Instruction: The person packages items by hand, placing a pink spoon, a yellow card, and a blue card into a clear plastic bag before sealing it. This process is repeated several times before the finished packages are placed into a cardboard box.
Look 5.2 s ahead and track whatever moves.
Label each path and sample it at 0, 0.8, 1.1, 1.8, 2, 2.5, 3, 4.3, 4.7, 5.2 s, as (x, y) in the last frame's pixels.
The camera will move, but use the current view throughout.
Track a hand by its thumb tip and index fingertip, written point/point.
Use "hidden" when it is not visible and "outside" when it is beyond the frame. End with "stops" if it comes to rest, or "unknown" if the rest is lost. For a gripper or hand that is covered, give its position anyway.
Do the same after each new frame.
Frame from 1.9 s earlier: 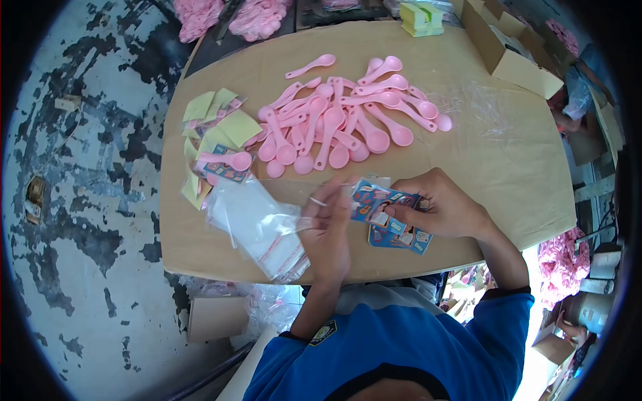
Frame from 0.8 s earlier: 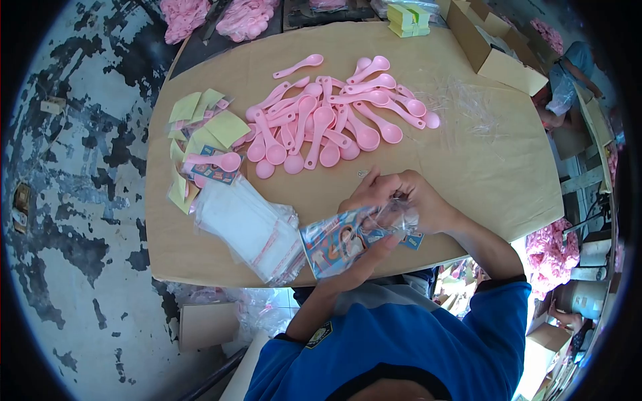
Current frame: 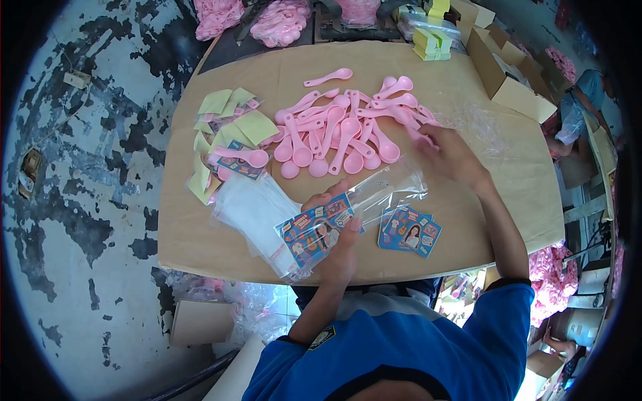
blue picture card with yellow back: (315, 230) (317, 218) (323, 216) (428, 204) (425, 223) (414, 245) (410, 244) (402, 244) (402, 250) (381, 235)
clear plastic bag: (349, 211) (351, 203) (355, 205) (438, 196) (428, 211) (415, 223) (411, 222) (406, 224) (408, 229) (378, 212)
pink plastic spoon: (413, 130) (438, 137) (405, 191) (429, 199) (424, 205) (430, 213) (420, 215) (418, 224) (419, 229) (381, 200)
left hand: (357, 220)/(325, 195) (339, 216)/(312, 184) (347, 215)/(320, 183) (416, 247)/(382, 183) (425, 238)/(411, 187) (408, 218)/(416, 198) (396, 206)/(393, 168) (392, 215)/(390, 174) (398, 219)/(402, 179) (356, 197)/(354, 169)
right hand: (418, 144)/(418, 137) (435, 144)/(430, 142) (430, 192)/(418, 177) (460, 184)/(468, 179) (439, 212)/(446, 200) (425, 185)/(425, 175) (412, 180)/(414, 164) (414, 182)/(412, 168) (419, 178)/(425, 172) (503, 132)/(493, 126)

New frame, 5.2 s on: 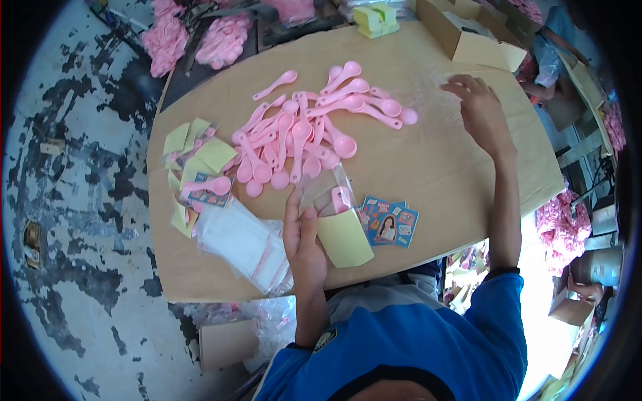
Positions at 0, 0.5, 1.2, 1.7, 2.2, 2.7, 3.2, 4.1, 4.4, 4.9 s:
blue picture card with yellow back: (345, 239) (348, 236) (348, 248) (356, 247) (362, 253) (292, 277) hidden hidden hidden hidden
clear plastic bag: (337, 216) (345, 214) (345, 235) (354, 240) (361, 245) (287, 269) (168, 175) hidden hidden hidden
pink plastic spoon: (341, 200) (352, 195) (355, 213) (359, 213) (366, 219) (274, 244) hidden hidden hidden hidden
bunch of packaged spoons and cards: (201, 175) (201, 175) (201, 175) (201, 175) (201, 175) (201, 175) (201, 175) (191, 178) (187, 171) (172, 167)
left hand: (308, 207)/(304, 178) (318, 201)/(320, 178) (325, 209)/(335, 187) (329, 221)/(340, 207) (341, 231)/(337, 241) (267, 267)/(250, 268) (173, 176)/(166, 169) (169, 178)/(176, 178) (157, 173)/(176, 165) (118, 169)/(138, 127)
right hand: (465, 94)/(452, 90) (355, 203)/(349, 194) (362, 212)/(350, 205) (385, 210)/(361, 211) (392, 216)/(371, 224) (385, 197)/(375, 208) (245, 176)/(235, 142) (186, 194)/(185, 155) (178, 196)/(172, 153) (171, 204)/(141, 122)

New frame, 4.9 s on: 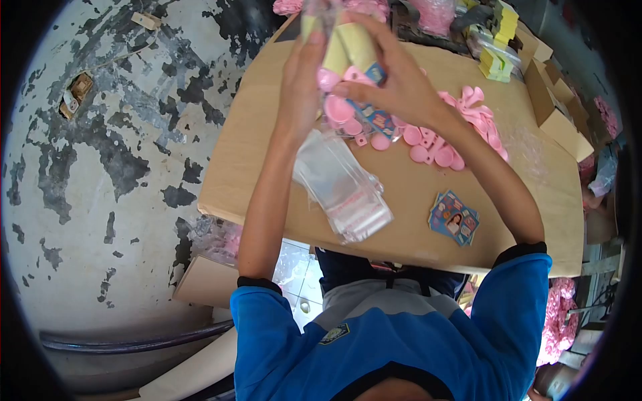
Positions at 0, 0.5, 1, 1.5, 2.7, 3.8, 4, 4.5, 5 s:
bunch of packaged spoons and cards: (348, 70) (581, 271) (483, 334) hidden hidden hidden hidden hidden hidden
small bunch of yellow-backed spoon packets: hidden (323, 68) (323, 68) (323, 68) (300, 55) (244, 124) (293, 173) (516, 319) hidden
small bunch of spoon packets with blue cards: hidden (354, 119) (354, 119) (354, 119) (355, 73) (347, 117) (403, 87) (531, 342) (477, 320)
left hand: (316, 32)/(336, 22) (564, 308)/(580, 242) (489, 329)/(488, 317) (355, 263)/(379, 238) (300, 60)/(300, 47) (244, 103)/(212, 84) (291, 145)/(233, 122) (516, 332)/(533, 304) (463, 304)/(465, 301)
right hand: (338, 95)/(347, 19) (542, 296)/(582, 260) (482, 350)/(503, 345) (568, 218)/(571, 208) (361, 99)/(354, 79) (373, 132)/(357, 120) (421, 119)/(416, 99) (530, 343)/(537, 342) (469, 318)/(476, 329)

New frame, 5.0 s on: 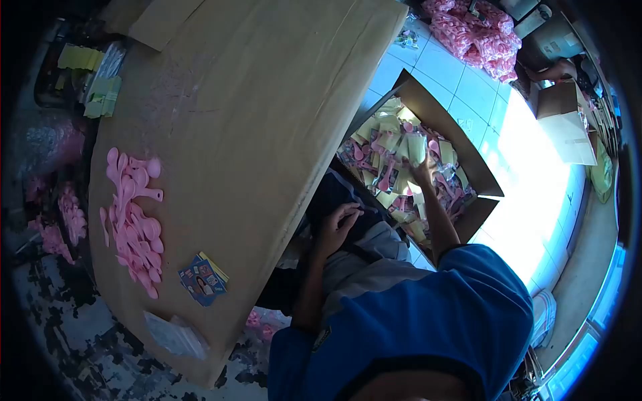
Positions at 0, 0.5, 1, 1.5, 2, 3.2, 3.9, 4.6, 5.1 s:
clear plastic bag: hidden hidden hidden hidden hidden hidden (150, 331) (127, 357) (92, 315)
blue picture card with yellow back: (203, 280) (203, 280) (203, 280) (203, 280) (203, 280) (203, 280) (203, 280) (203, 280) (171, 264)
left hand: (357, 215)/(358, 205) (335, 221)/(338, 218) (293, 275)/(287, 265) (181, 373)/(176, 369) (156, 357)/(157, 350) (176, 354)/(170, 357) (189, 355)/(176, 349) (132, 364)/(129, 340) (95, 309)/(93, 293)
right hand: (406, 161)/(427, 151) (407, 192)/(421, 172) (406, 166)/(416, 161) (204, 153)/(222, 123) (170, 353)/(152, 331) (172, 352)/(150, 337) (157, 333)/(160, 323) (135, 360)/(134, 348) (169, 289)/(169, 274)

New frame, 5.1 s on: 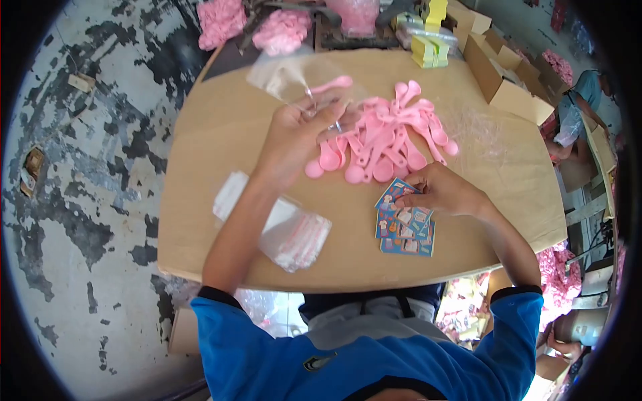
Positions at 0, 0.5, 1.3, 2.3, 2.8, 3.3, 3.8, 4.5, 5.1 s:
clear plastic bag: (301, 92) (246, 93) (269, 99) (249, 126) (265, 104) (220, 96) (241, 100) (288, 111) (347, 129)
blue picture card with yellow back: (398, 195) (341, 117) (339, 134) (284, 132) (272, 105) (197, 105) (216, 106) (264, 117) (325, 172)
pink plastic spoon: (332, 84) (332, 84) (332, 84) (332, 84) (332, 84) (325, 90) (347, 78) (299, 114) (350, 146)
left hand: (338, 104)/(345, 98) (275, 100)/(278, 98) (306, 111)/(298, 101) (312, 117)/(315, 88) (266, 91)/(268, 69) (228, 89)/(210, 71) (248, 96)/(234, 72) (279, 105)/(287, 85) (369, 149)/(360, 109)
right hand: (402, 208)/(401, 200) (342, 114)/(334, 108) (343, 137)/(340, 137) (315, 132)/(306, 120) (293, 106)/(290, 112) (319, 89)/(323, 87) (348, 60)/(354, 67) (332, 87)/(322, 98) (340, 97)/(351, 109)

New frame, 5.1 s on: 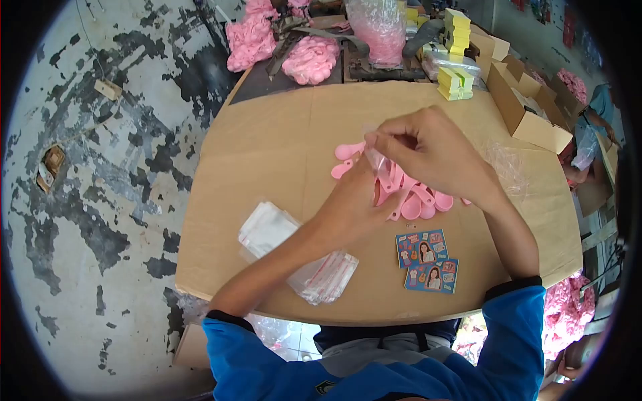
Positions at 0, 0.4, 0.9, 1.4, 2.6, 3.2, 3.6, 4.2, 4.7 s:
clear plastic bag: (382, 170) (394, 214) (387, 231) (396, 226) (378, 194) (379, 197) (380, 194) (388, 196) (388, 197)
blue picture card with yellow back: (359, 210) (394, 246) (386, 249) (402, 251) (378, 211) (380, 204) (381, 201) (389, 203) (389, 206)
pink plastic spoon: (383, 185) (384, 211) (379, 220) (386, 223) (368, 181) (369, 176) (371, 174) (378, 176) (377, 176)
left hand: (402, 190)/(395, 149) (385, 212)/(394, 207) (376, 200)/(386, 193) (381, 190)/(396, 191) (359, 163)/(370, 165) (364, 170)/(370, 162) (362, 171)/(372, 164) (360, 173)/(370, 173) (375, 188)/(367, 182)
right hand: (379, 140)/(388, 151) (397, 168)/(385, 147) (385, 189)/(381, 176) (438, 125)/(444, 127) (380, 185)/(371, 171) (386, 172)/(376, 164) (401, 171)/(387, 167) (413, 171)/(401, 172) (415, 167)/(405, 167)

